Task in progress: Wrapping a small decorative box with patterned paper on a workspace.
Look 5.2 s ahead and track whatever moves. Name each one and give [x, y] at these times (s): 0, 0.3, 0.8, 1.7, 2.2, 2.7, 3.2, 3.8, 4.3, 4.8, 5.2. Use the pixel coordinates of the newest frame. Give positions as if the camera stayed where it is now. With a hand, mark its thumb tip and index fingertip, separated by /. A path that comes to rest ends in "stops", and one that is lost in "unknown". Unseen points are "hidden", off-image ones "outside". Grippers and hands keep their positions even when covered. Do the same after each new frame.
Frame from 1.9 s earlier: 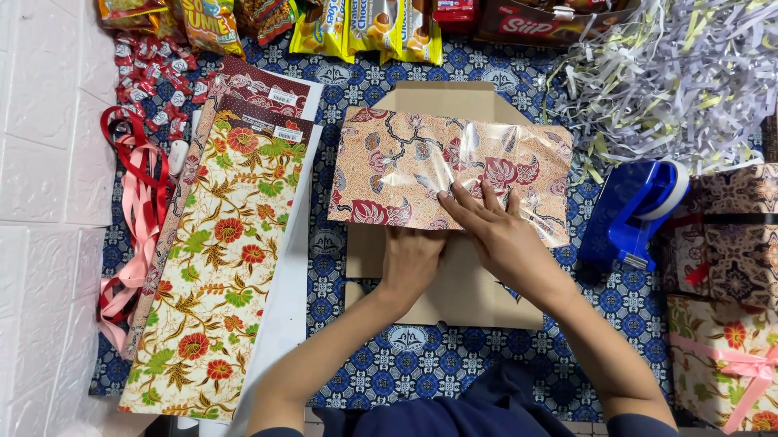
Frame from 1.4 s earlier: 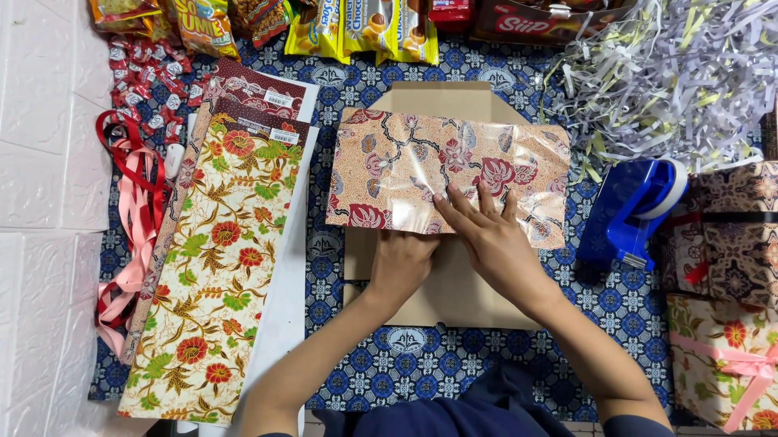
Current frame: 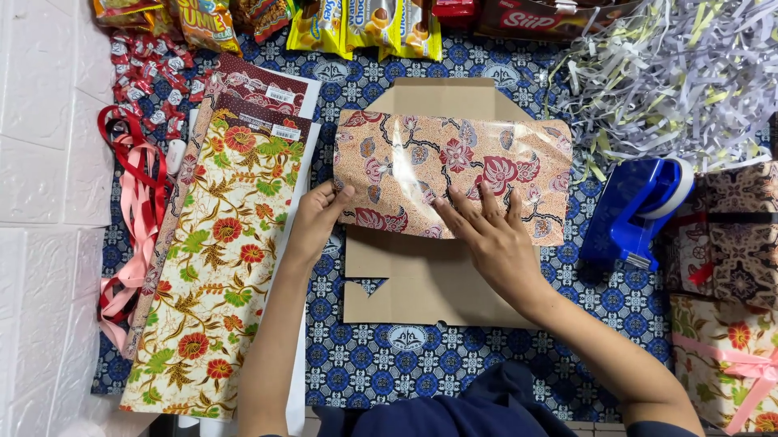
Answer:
left hand: [353, 187]/[361, 182] [350, 192]/[356, 185] [350, 193]/[353, 210] [459, 262]/[474, 239] [458, 249]/[456, 223] [436, 244]/[443, 228] [438, 240]/[443, 235] [458, 240]/[459, 226] [450, 251]/[454, 240] [449, 250]/[455, 239] [447, 241]/[455, 237]
right hand: [463, 228]/[436, 203] [467, 228]/[439, 204] [469, 228]/[439, 206] [476, 225]/[444, 203] [479, 223]/[444, 191] [476, 221]/[446, 197] [471, 227]/[447, 200] [469, 211]/[436, 187] [466, 222]/[431, 193] stops

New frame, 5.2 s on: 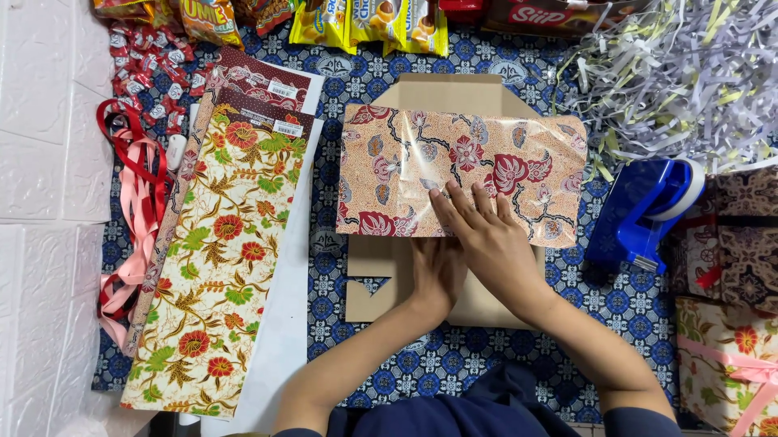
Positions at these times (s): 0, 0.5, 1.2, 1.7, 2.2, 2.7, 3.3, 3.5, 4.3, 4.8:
box in peach batik wrapping paper: [462, 175] [461, 173] [460, 171] [460, 172] [459, 171] [459, 167] [459, 161] [460, 161] [459, 124] [459, 125]
left hand: [450, 240]/[459, 236] [453, 242]/[456, 236] [457, 245]/[454, 229] [439, 246]/[440, 224] [402, 225]/[346, 188] [375, 203]/[354, 207] [357, 200]/[343, 179] [431, 205]/[430, 189] [432, 164]/[433, 163] [433, 166]/[432, 162]
right hand: [471, 226]/[430, 193] [473, 222]/[432, 191] [470, 217]/[433, 188] [468, 220]/[433, 191] [464, 220]/[431, 192] [438, 229]/[432, 193] [464, 201]/[441, 187] [461, 199]/[442, 187] [490, 167]/[493, 132] [462, 179]/[453, 138]

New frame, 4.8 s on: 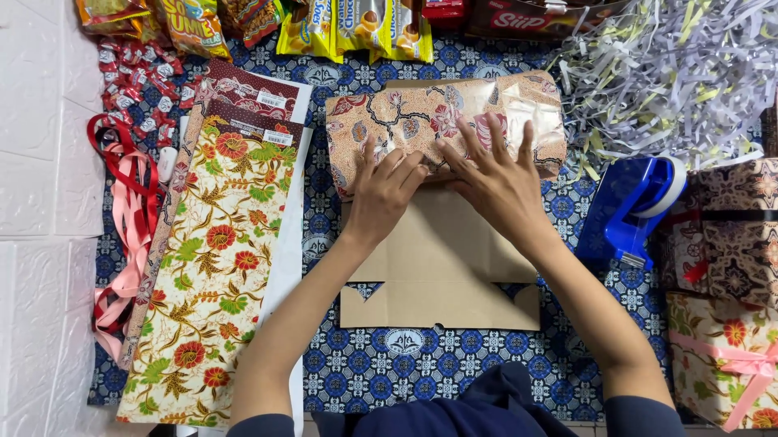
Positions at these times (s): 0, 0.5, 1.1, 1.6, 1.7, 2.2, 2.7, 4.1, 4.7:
box in peach batik wrapping paper: [445, 132] [440, 143] [441, 142] [441, 147] [441, 148] [445, 150] [439, 155] stops
left hand: [422, 173]/[421, 169] [353, 122]/[326, 129] [350, 124]/[327, 129] [444, 226]/[432, 223] [443, 231]/[435, 226] [445, 218]/[446, 200] [438, 226]/[443, 203] [344, 181]/[337, 187] [340, 185]/[321, 163]
right hand: [450, 185]/[440, 146] [428, 184]/[419, 151] [430, 186]/[420, 154] [435, 187]/[420, 152] [448, 184]/[425, 156] [456, 195]/[421, 165] [455, 201]/[424, 172] [450, 206]/[421, 173] [422, 223]/[423, 175]

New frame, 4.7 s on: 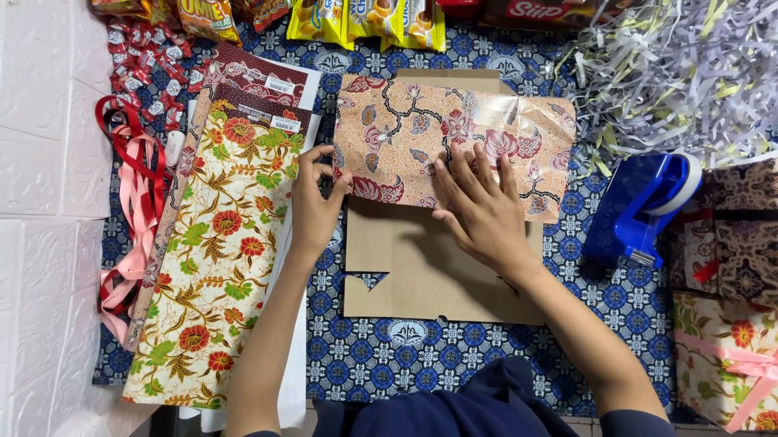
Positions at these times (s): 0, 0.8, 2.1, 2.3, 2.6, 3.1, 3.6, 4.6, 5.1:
box in peach batik wrapping paper: [452, 146] [454, 139] [457, 130] stops
left hand: [347, 172]/[329, 150] [423, 180]/[429, 156] [415, 164]/[436, 156] [417, 163]/[437, 156] [417, 165]/[436, 156] [426, 165]/[436, 156] stops
right hand: [429, 213]/[432, 164] [456, 178]/[435, 161] [690, 220]/[678, 226] [683, 241]/[674, 237] [662, 239]/[651, 247] [650, 267]/[643, 279] [632, 268]/[627, 277] [461, 203]/[470, 179] [455, 184]/[456, 184]

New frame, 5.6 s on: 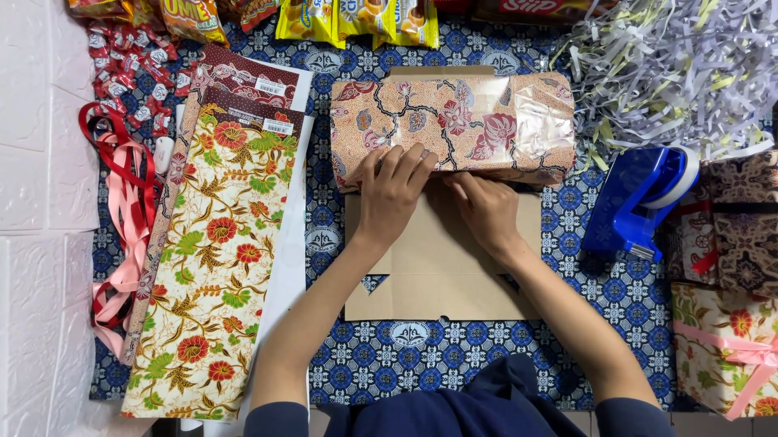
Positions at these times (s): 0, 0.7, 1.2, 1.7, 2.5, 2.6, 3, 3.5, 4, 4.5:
box in peach batik wrapping paper: [453, 127] [453, 127] [454, 127] [454, 127] [454, 127] [456, 128] [455, 132] [444, 149] [452, 174] [448, 167]
left hand: [421, 164]/[433, 155] [419, 164]/[432, 157] [419, 163]/[432, 157] [419, 163]/[431, 157] [428, 173]/[430, 157] [435, 177]/[429, 160] [445, 196]/[450, 190] [374, 218]/[394, 201] [394, 189]/[397, 159] [432, 122]/[405, 93]
right hand: [452, 183]/[451, 184] [456, 192]/[449, 181] [466, 195]/[451, 182] [467, 194]/[452, 184] [475, 192]/[463, 184] [476, 189]/[461, 188] [436, 94]/[437, 67] [538, 198]/[510, 178] [501, 178]/[504, 145] [496, 119]/[493, 90]

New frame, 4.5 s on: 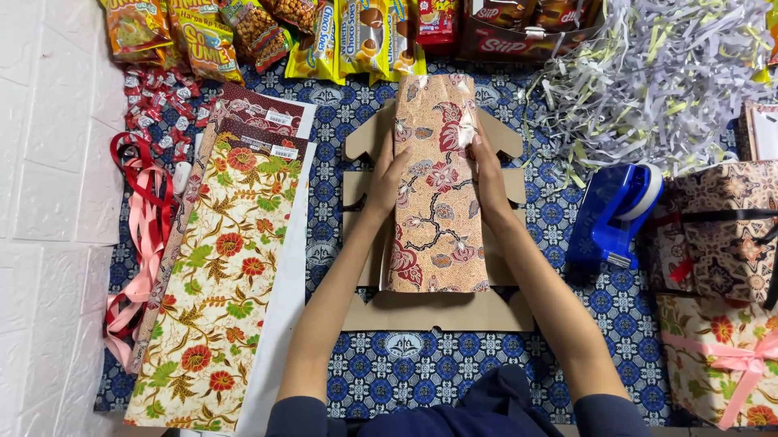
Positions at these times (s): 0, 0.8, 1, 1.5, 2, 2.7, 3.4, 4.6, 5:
box in peach batik wrapping paper: [436, 183] [434, 168] [432, 168] [438, 151] stops
left hand: [417, 141]/[396, 118] [387, 136]/[377, 106] [382, 169]/[377, 137] [404, 162]/[392, 126] [390, 172]/[384, 138] [373, 196]/[380, 180] [404, 206]/[385, 198] [417, 218]/[408, 184] [411, 224]/[408, 198]
right hand: [474, 138]/[473, 115] [491, 131]/[486, 105] [490, 165]/[480, 138] [484, 153]/[479, 123] [493, 168]/[487, 137] [516, 192]/[503, 176] [475, 215]/[482, 191] [455, 224]/[479, 178] [456, 232]/[481, 178]

